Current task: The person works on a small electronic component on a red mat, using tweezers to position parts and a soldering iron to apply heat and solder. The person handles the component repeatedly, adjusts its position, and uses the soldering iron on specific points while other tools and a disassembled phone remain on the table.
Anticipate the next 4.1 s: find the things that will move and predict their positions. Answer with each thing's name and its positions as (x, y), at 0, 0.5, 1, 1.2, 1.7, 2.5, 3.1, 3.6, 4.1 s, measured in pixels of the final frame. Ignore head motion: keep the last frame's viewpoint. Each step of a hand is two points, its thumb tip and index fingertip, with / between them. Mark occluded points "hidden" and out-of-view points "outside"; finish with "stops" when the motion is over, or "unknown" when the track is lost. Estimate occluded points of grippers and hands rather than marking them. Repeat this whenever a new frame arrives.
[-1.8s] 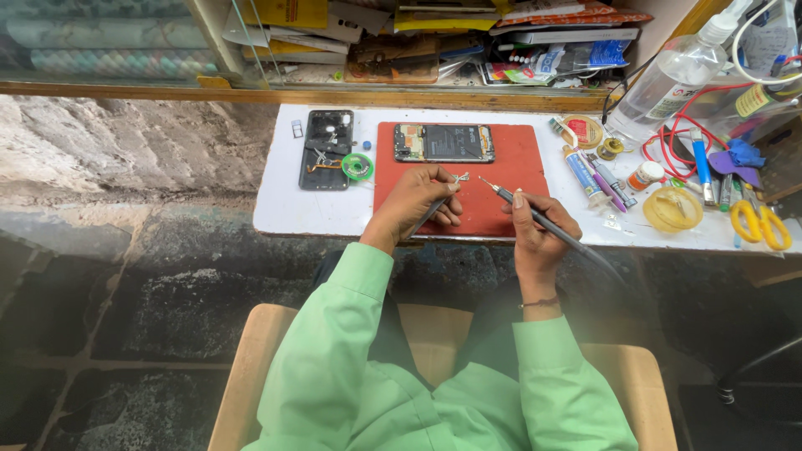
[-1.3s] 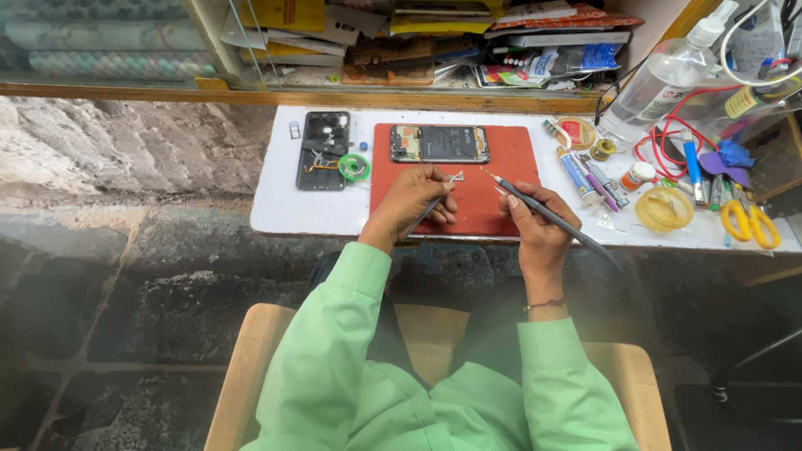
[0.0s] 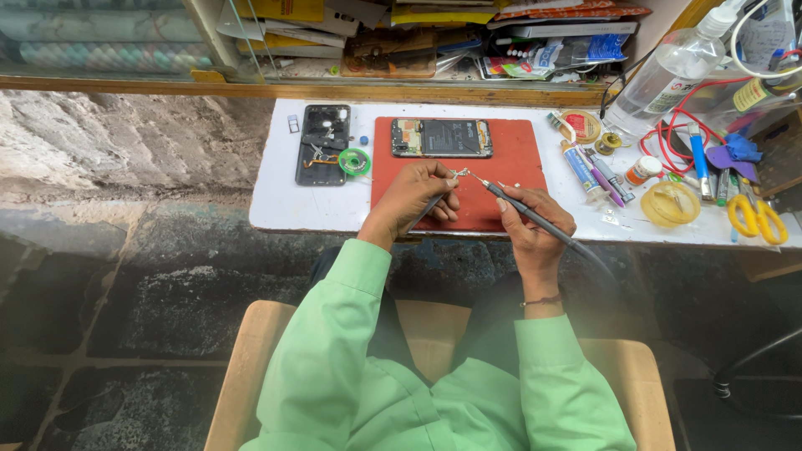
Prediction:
black soldering iron: (530, 214) (530, 214) (560, 213) (579, 222) (625, 259) (599, 143) (575, 138) (598, 167) (599, 200)
right hand: (501, 201)/(508, 188) (502, 202)/(508, 189) (539, 200)/(548, 196) (559, 207)/(571, 203) (599, 238)/(616, 234) (604, 137)/(592, 129) (559, 138)/(562, 126) (570, 141)/(565, 131) (562, 182)/(562, 176)

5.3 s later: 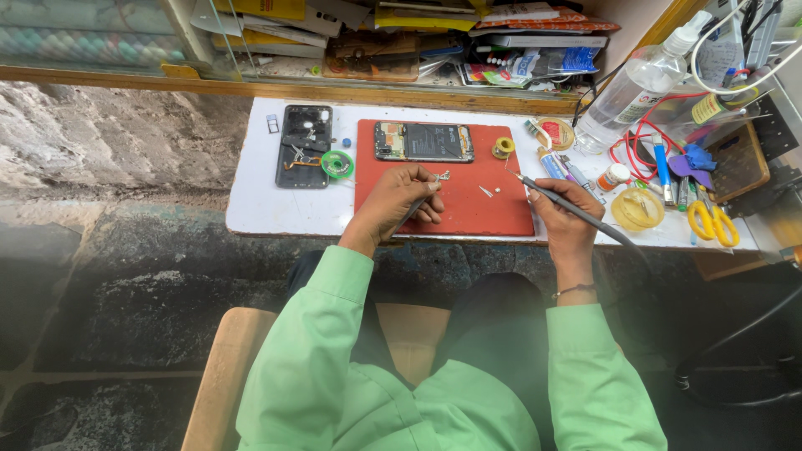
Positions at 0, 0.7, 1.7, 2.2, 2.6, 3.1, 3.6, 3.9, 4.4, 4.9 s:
black soldering iron: (569, 205) (585, 202) (562, 206) (562, 206) (561, 204) (563, 200) (561, 198) (560, 199) (560, 198) (581, 198)
right hand: (534, 193)/(539, 183) (562, 185)/(562, 179) (530, 188)/(535, 181) (528, 186)/(533, 180) (528, 185)/(532, 179) (530, 186)/(533, 179) (528, 184)/(532, 178) (528, 184)/(532, 178) (527, 185)/(531, 178) (556, 182)/(554, 179)

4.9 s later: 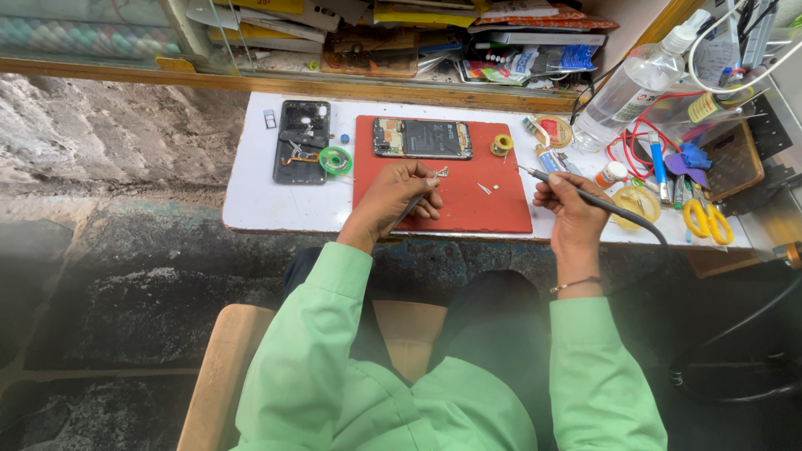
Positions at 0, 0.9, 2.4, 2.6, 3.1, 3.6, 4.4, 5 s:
black soldering iron: (581, 195) (523, 237) (545, 234) (539, 238) (535, 273) (547, 231) (552, 251) (571, 217)
right hand: (557, 179)/(555, 176) (487, 219)/(491, 208) (517, 219)/(515, 218) (513, 224)/(512, 220) (506, 252)/(512, 242) (552, 219)/(545, 224) (547, 234)/(537, 240) (552, 197)/(555, 192)

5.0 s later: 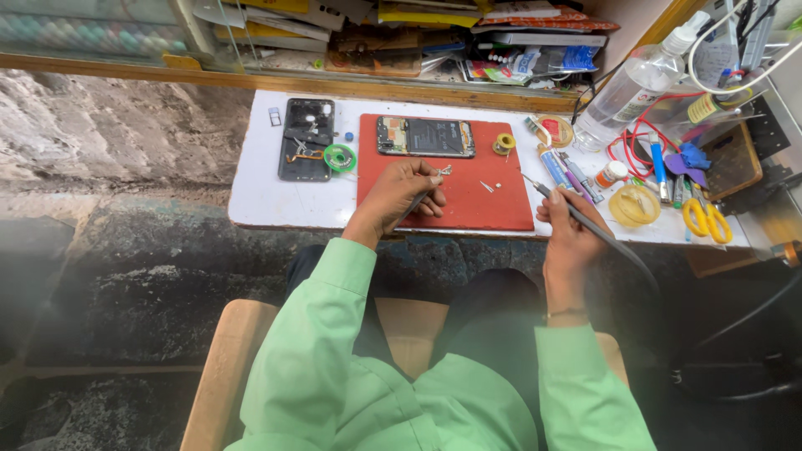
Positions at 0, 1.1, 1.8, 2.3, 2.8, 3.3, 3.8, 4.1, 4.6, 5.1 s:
black soldering iron: (575, 214) (563, 193) (568, 193) (573, 208) (567, 224) (581, 232) (549, 284) (575, 241) (557, 229) (516, 209)
right hand: (557, 195)/(559, 190) (531, 174)/(535, 171) (564, 179)/(554, 181) (570, 196)/(558, 193) (539, 211)/(544, 203) (552, 217)/(558, 207) (528, 267)/(519, 256) (572, 231)/(565, 223) (562, 216)/(550, 214) (493, 192)/(500, 181)

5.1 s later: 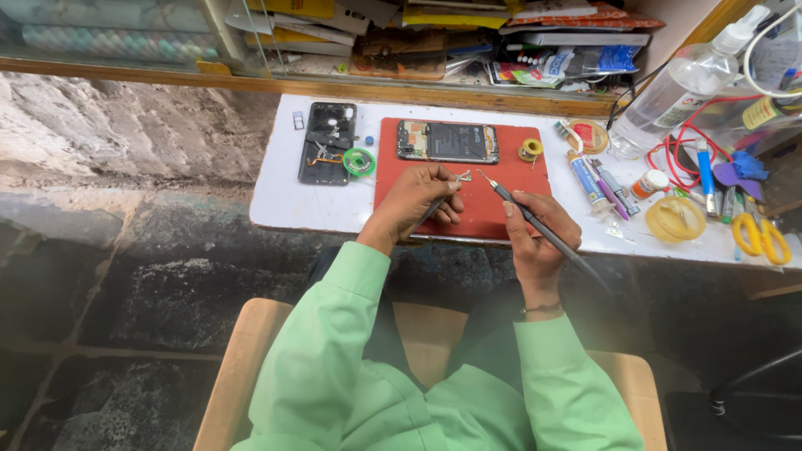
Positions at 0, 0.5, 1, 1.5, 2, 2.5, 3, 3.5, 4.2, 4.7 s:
black soldering iron: (534, 222) (534, 225) (531, 223) (532, 224) (533, 225) (533, 225) (533, 226) (546, 231) (583, 254) (538, 224)
right hand: (510, 203)/(517, 193) (508, 208)/(515, 197) (506, 208)/(514, 197) (507, 207)/(514, 197) (507, 207)/(514, 198) (508, 208)/(515, 198) (506, 208)/(513, 198) (521, 213)/(528, 202) (546, 232)/(553, 226) (511, 206)/(516, 197)

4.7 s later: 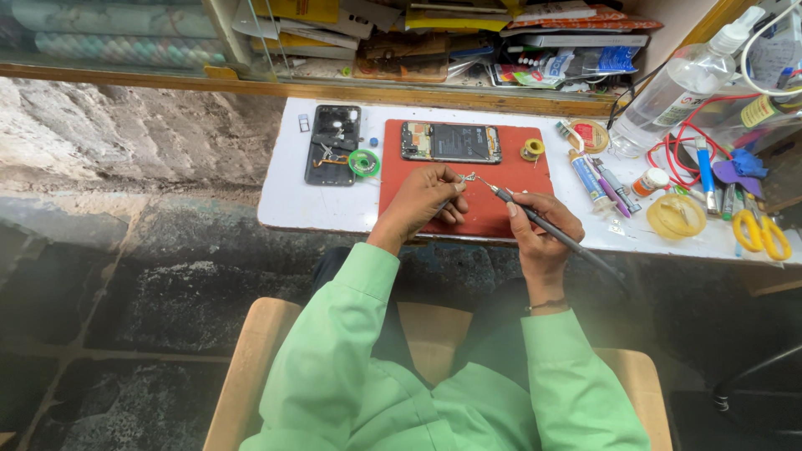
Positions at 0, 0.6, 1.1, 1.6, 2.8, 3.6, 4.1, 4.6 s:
black soldering iron: (541, 222) (538, 219) (537, 217) (536, 221) (536, 218) (543, 218) (541, 219) (584, 239)
right hand: (514, 204)/(519, 195) (512, 202)/(516, 195) (511, 201)/(516, 194) (510, 204)/(515, 197) (510, 203)/(515, 194) (519, 202)/(525, 195) (516, 203)/(521, 196) (562, 223)/(569, 215)

